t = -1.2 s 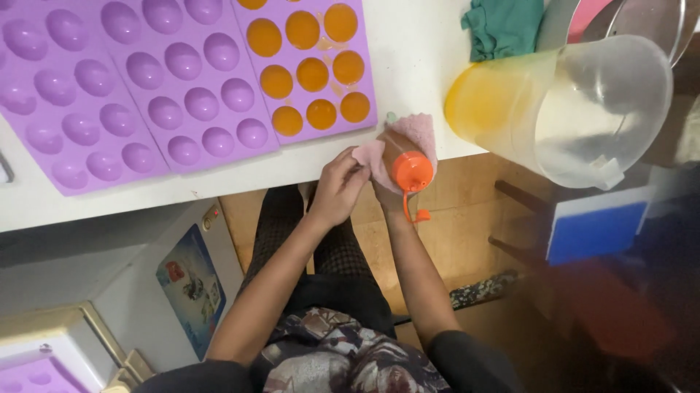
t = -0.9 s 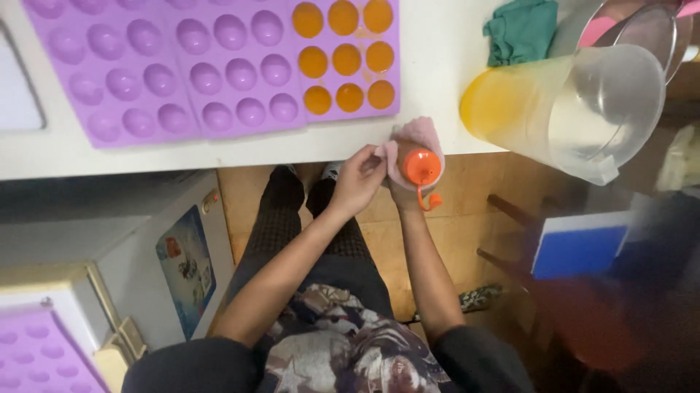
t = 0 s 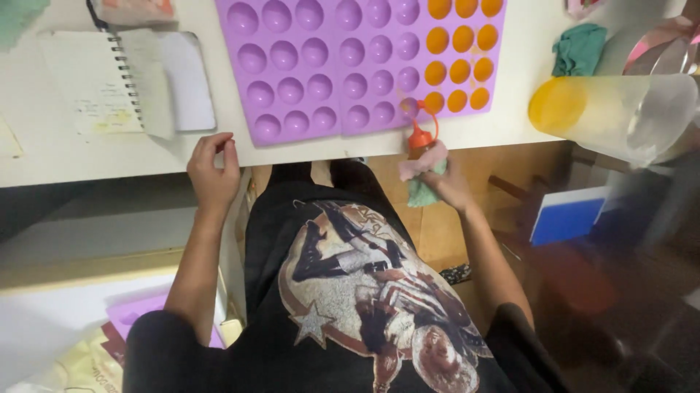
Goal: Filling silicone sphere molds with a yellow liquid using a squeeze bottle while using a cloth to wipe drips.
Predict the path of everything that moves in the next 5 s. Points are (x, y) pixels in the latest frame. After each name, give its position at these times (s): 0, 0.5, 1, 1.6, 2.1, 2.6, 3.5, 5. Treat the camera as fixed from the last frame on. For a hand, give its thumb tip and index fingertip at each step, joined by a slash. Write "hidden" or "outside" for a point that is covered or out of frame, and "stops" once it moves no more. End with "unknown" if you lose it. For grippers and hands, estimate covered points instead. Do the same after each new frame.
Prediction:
squeeze bottle with orange cap: (423, 159) (432, 162) (443, 158) (449, 127) (454, 122) (458, 121) (460, 101) (465, 91)
pink and green cloth: (424, 175) (434, 176) (445, 173) (452, 139) (458, 135) (462, 134) (462, 112) (467, 97)
left hand: (229, 142)/(230, 135) (244, 134)/(245, 129) (249, 124)/(249, 121) stops
right hand: (421, 176)/(427, 154) (430, 178)/(431, 162) (443, 175)/(445, 162) (451, 144)/(458, 134) (456, 138)/(462, 124) (459, 140)/(471, 128) (458, 119)/(470, 106) (464, 109)/(480, 97)

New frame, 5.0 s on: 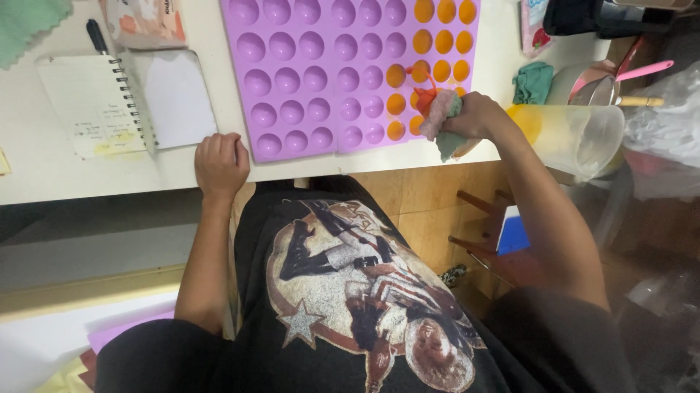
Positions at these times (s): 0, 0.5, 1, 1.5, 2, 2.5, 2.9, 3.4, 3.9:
squeeze bottle with orange cap: (442, 116) (442, 90) (444, 87) (445, 85) (448, 74) (447, 59) (449, 56) (452, 54) (442, 53)
pink and green cloth: (443, 121) (444, 97) (445, 92) (446, 90) (447, 77) (446, 61) (448, 58) (451, 56) (440, 54)
right hand: (441, 132)/(454, 121) (442, 108)/(457, 95) (444, 101)/(459, 89) (445, 100)/(459, 86) (446, 89)/(461, 75) (446, 75)/(465, 56) (448, 71)/(469, 50) (452, 65)/(475, 47) (443, 64)/(461, 46)

